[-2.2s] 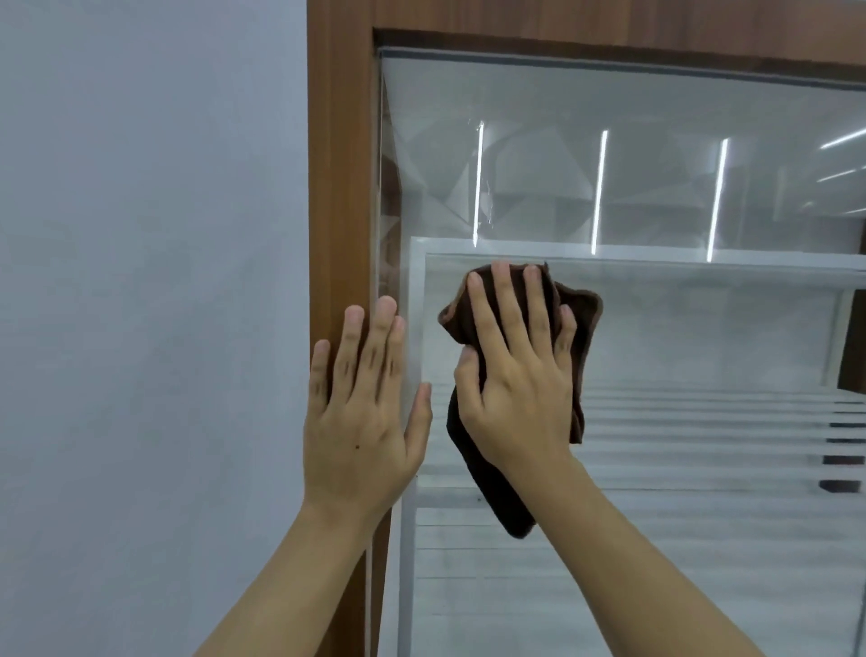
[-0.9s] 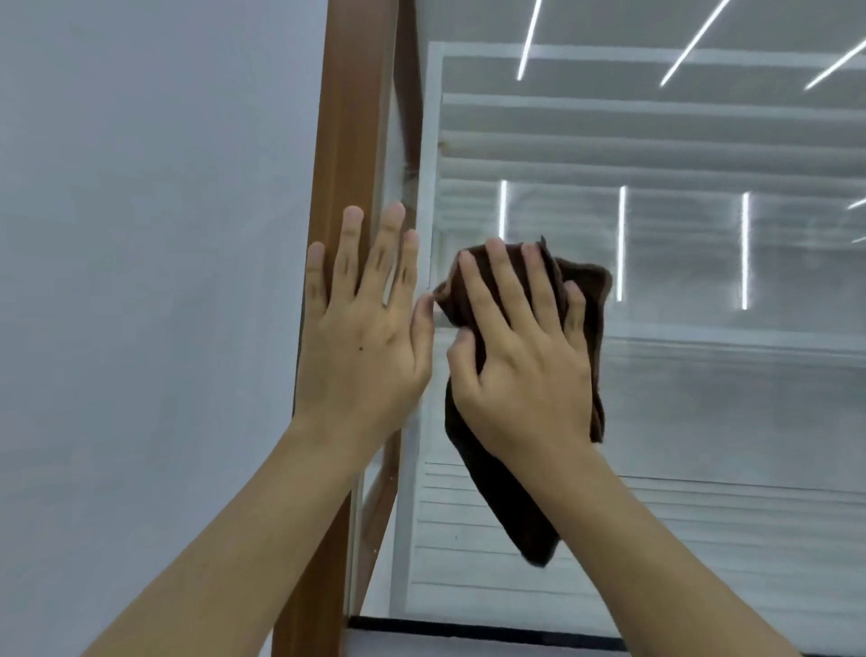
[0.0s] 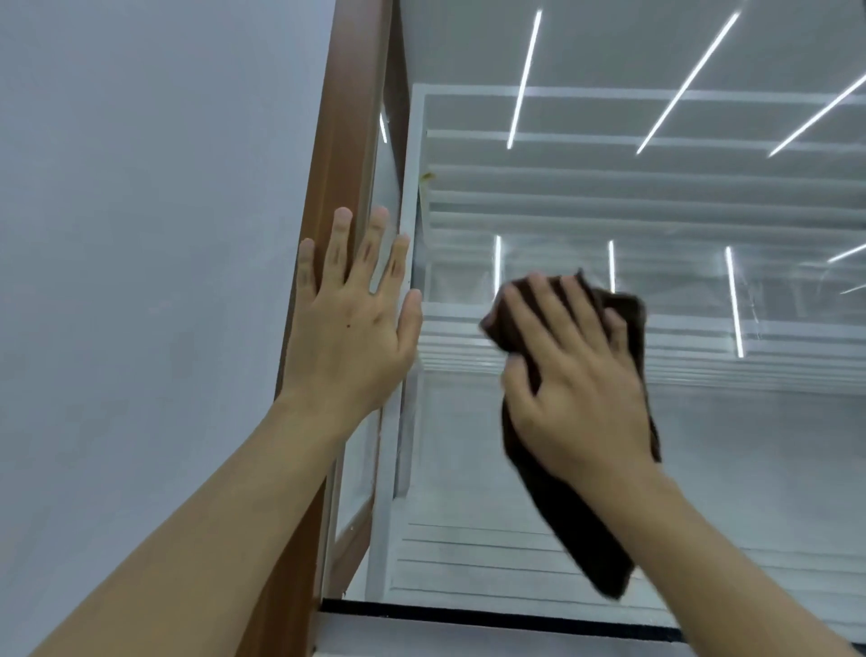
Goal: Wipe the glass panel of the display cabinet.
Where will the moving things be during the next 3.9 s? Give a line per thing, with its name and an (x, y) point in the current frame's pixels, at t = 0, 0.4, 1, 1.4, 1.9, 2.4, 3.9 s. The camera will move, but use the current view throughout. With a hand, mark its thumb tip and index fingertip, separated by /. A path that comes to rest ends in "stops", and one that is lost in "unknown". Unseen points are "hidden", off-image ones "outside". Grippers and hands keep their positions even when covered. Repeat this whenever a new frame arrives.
dark brown cleaning cloth: (575, 406) (579, 393) (650, 389) (698, 397) (696, 417) (760, 412) outside
left hand: (412, 291)/(398, 230) (464, 315)/(440, 249) (478, 315)/(461, 249) (540, 327)/(516, 259) (549, 322)/(530, 256) (622, 339)/(594, 266) (784, 361)/(752, 287)
right hand: (518, 340)/(519, 272) (527, 349)/(516, 278) (595, 330)/(582, 262) (648, 350)/(628, 277) (636, 380)/(608, 307) (711, 367)/(685, 293) (855, 377)/(818, 303)

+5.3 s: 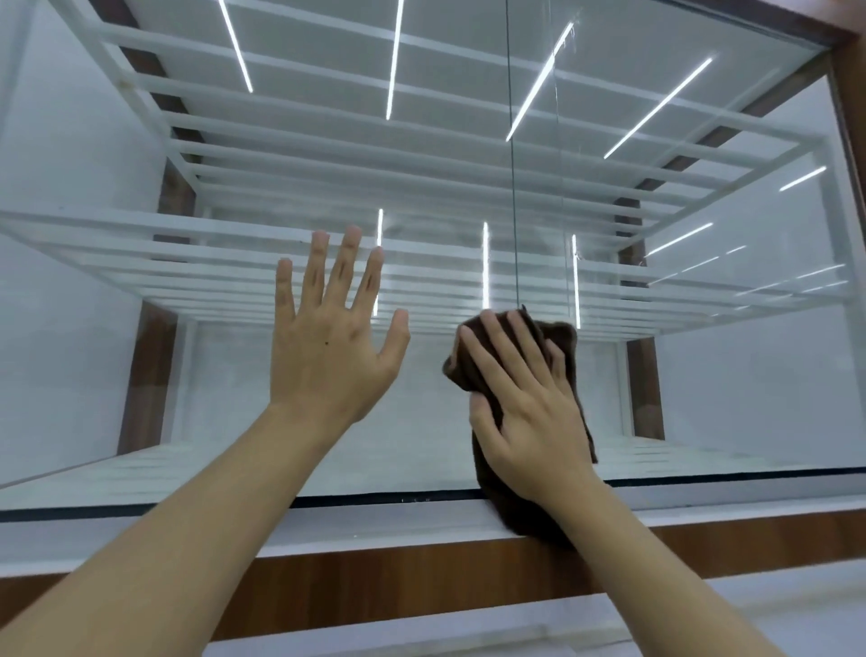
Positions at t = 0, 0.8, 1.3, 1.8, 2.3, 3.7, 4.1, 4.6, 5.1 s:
dark brown cleaning cloth: (525, 413) (485, 348) (478, 366) (393, 378) (241, 415) outside outside outside outside
left hand: (395, 313)/(366, 245) (338, 334)/(317, 266) (267, 332)/(243, 261) (175, 334)/(155, 261) (72, 338)/(52, 261) outside outside outside outside
right hand: (477, 396)/(467, 328) (446, 304)/(456, 245) (427, 313)/(437, 250) (352, 330)/(369, 263) (190, 371)/(205, 290) outside outside outside outside

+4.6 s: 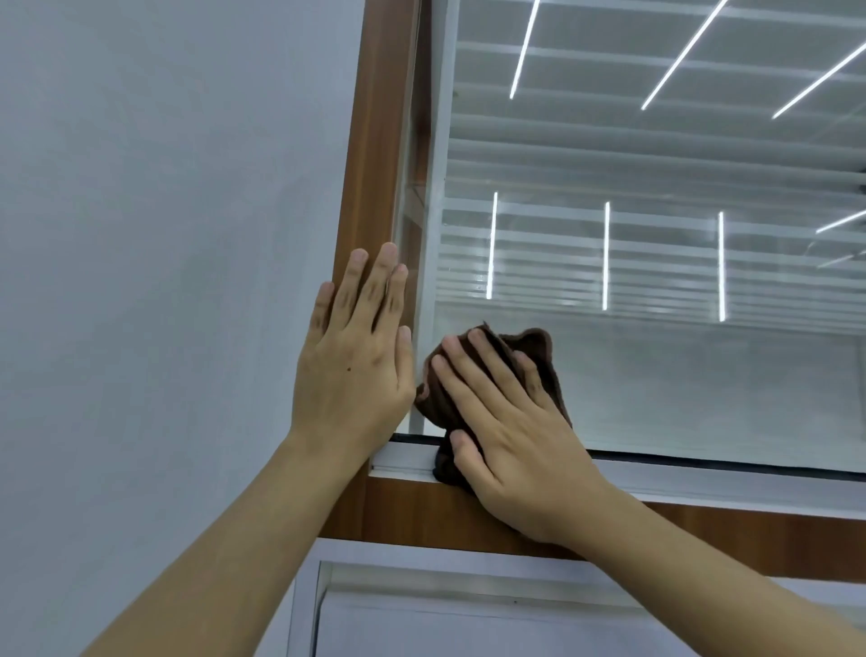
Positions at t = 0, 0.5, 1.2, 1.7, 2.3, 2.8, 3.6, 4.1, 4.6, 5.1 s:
dark brown cleaning cloth: (494, 400) (513, 412) (650, 424) (758, 434) outside outside (545, 469) (497, 492) (401, 411) outside
left hand: (399, 328)/(393, 259) (453, 358)/(425, 292) (594, 371)/(569, 301) (712, 385)/(681, 311) (769, 385)/(739, 308) (753, 391)/(723, 316) (475, 406)/(466, 351) (397, 391)/(399, 381) (239, 287)/(194, 375) outside
right hand: (457, 428)/(440, 355) (521, 450)/(462, 436) (658, 460)/(592, 440) (779, 469)/(705, 442) outside outside (529, 488)/(507, 452) (472, 474)/(437, 471) (357, 376)/(305, 383) outside

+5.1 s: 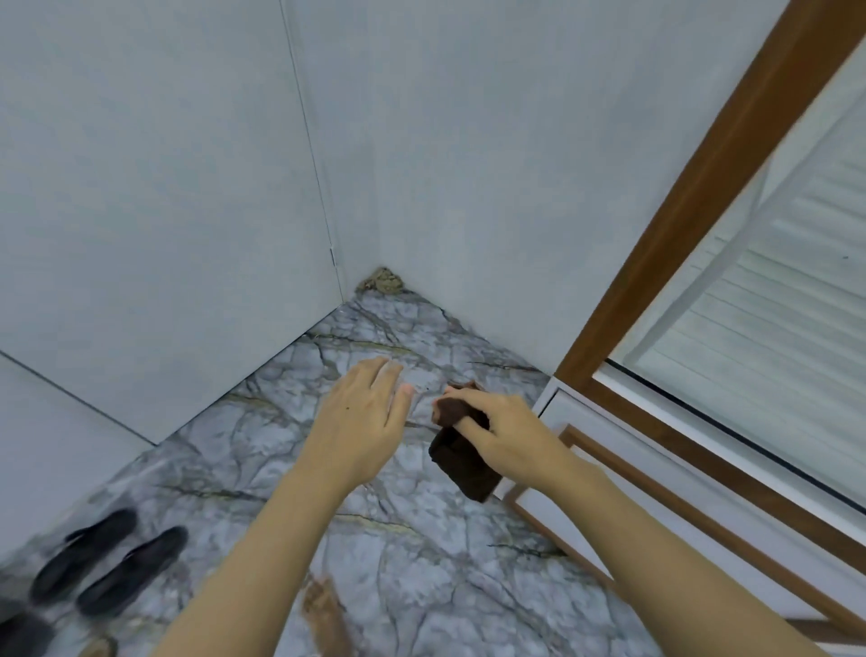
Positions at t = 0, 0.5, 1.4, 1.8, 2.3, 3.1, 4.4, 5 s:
dark brown cleaning cloth: (467, 444) (382, 326) (551, 195) (607, 124) outside outside outside outside
left hand: (400, 382)/(391, 363) (339, 261)/(350, 262) (587, 121)/(607, 132) (671, 52)/(711, 54) outside outside outside outside
right hand: (443, 405)/(429, 392) (381, 295)/(377, 286) (572, 164)/(583, 161) (645, 98)/(647, 90) outside outside outside outside

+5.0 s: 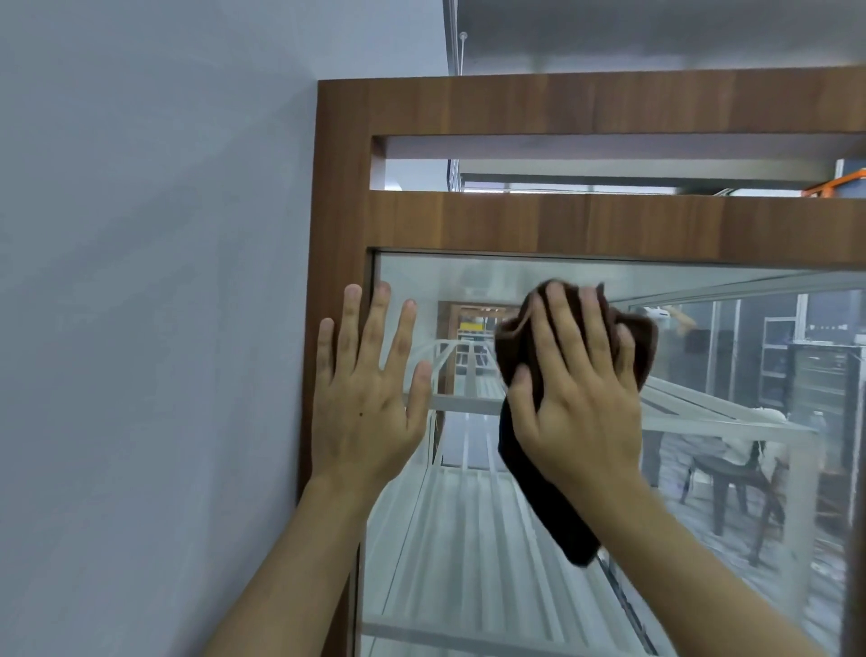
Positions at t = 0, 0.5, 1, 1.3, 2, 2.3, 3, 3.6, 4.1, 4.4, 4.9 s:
dark brown cleaning cloth: (571, 400) (604, 387) (631, 379) (627, 468) (745, 407) (740, 467) (822, 409) (815, 504) (781, 505) (828, 580) (793, 576)
left hand: (417, 358)/(399, 296) (435, 361)/(404, 297) (471, 365)/(449, 300) (471, 367)/(456, 304) (558, 397)/(547, 328) (570, 397)/(551, 329) (656, 406)/(651, 336) (659, 457)/(642, 391) (645, 485)/(627, 419) (634, 491)/(607, 425) (573, 486)/(557, 424)
right hand: (524, 359)/(545, 291) (550, 357)/(580, 285) (566, 351)/(596, 279) (569, 450)/(578, 372) (674, 370)/(700, 295) (674, 443)/(678, 365) (762, 368)/(788, 295) (751, 468)/(784, 396) (722, 464)/(756, 391) (747, 522)/(775, 447) (718, 534)/(743, 459)

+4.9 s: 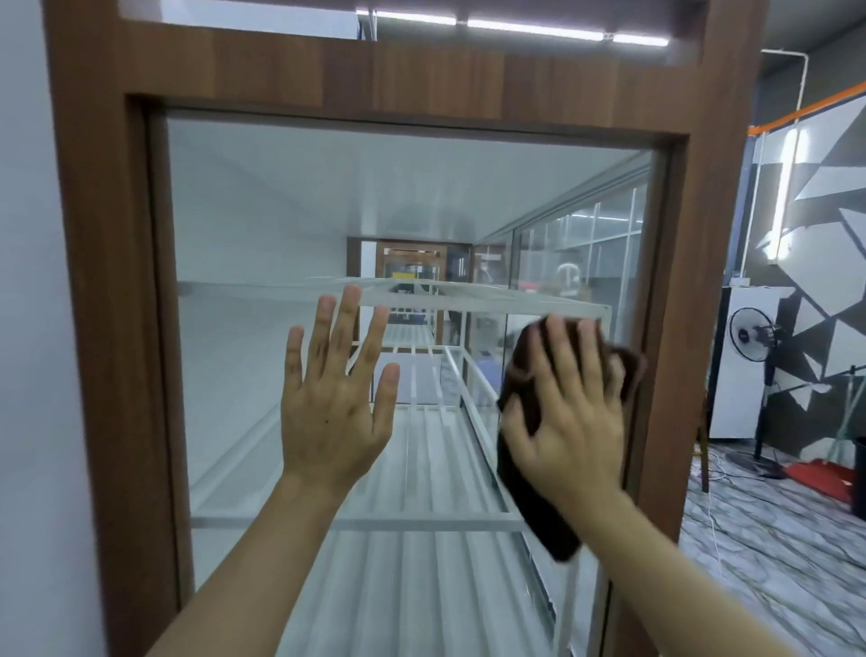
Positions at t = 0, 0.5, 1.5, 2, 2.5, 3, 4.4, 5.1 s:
dark brown cleaning cloth: (563, 420) (496, 467) (337, 435) (313, 443) (297, 439) (294, 475) (345, 562) (331, 511)
left hand: (384, 360)/(368, 302) (320, 365)/(304, 305) (236, 373)/(216, 315) (199, 397)/(170, 335) (182, 408)/(158, 349) (174, 422)/(151, 361) (191, 550)/(139, 501) (191, 547)/(176, 496)
right hand: (512, 395)/(537, 328) (451, 435)/(471, 367) (302, 425)/(305, 352) (277, 427)/(280, 357) (262, 430)/(264, 360) (252, 454)/(255, 386) (292, 556)/(301, 487) (263, 524)/(276, 451)

